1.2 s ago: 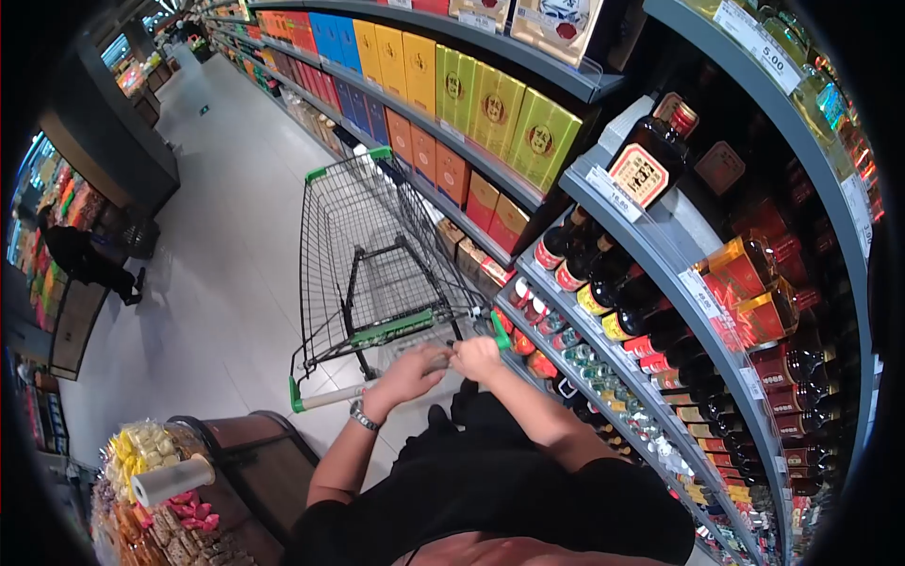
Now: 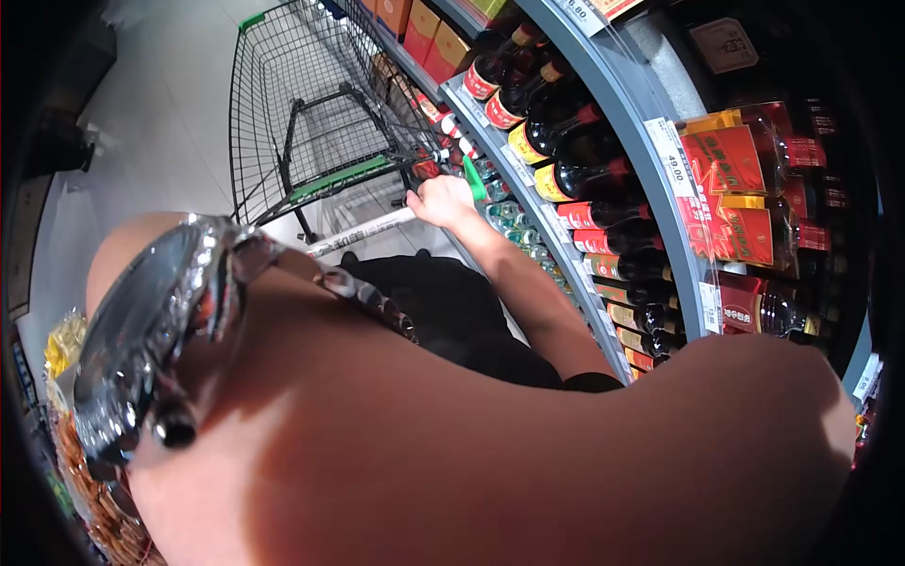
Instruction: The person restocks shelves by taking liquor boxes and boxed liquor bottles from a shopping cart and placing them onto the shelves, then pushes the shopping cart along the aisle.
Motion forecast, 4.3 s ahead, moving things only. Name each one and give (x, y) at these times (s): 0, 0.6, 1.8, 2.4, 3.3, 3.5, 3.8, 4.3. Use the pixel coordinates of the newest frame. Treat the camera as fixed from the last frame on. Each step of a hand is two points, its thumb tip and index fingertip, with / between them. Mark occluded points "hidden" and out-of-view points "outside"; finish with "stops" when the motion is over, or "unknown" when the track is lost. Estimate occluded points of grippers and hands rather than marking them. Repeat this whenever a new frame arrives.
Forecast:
wire shopping cart with green trim: (322, 127) (311, 127) (324, 127) (316, 132) (307, 141) (306, 132) (306, 124) hidden
left hand: (642, 490)/(663, 476) (607, 509)/(633, 489) (307, 534)/(308, 499) outside (336, 422)/(314, 412) (215, 204)/(250, 234) (252, 183)/(269, 191) (323, 257)/(310, 209)

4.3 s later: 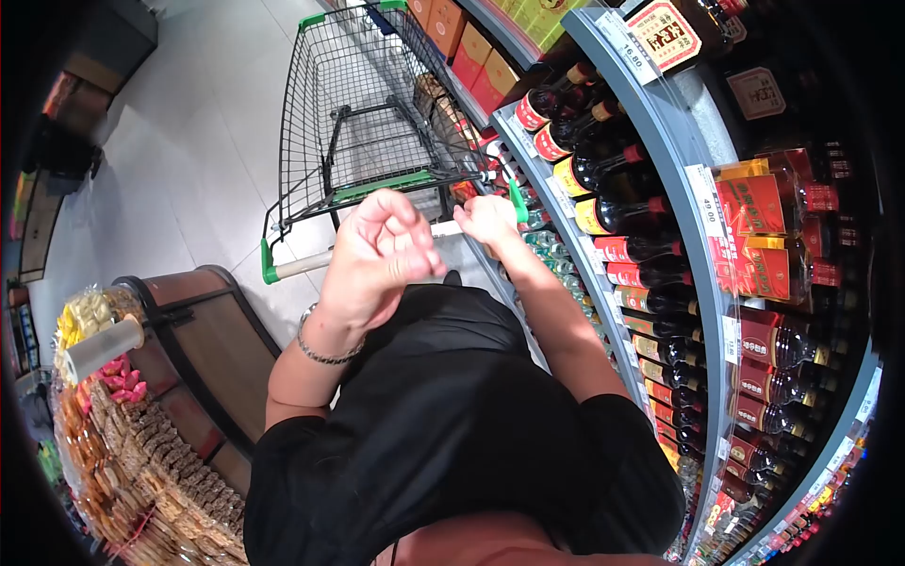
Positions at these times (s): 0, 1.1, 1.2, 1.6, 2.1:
wire shopping cart with green trim: hidden (370, 145) (368, 144) (372, 138) (386, 131)
left hand: (418, 262)/(407, 216) (305, 525)/(420, 544) (320, 550)/(452, 531) (382, 272)/(393, 268) (343, 228)/(341, 236)

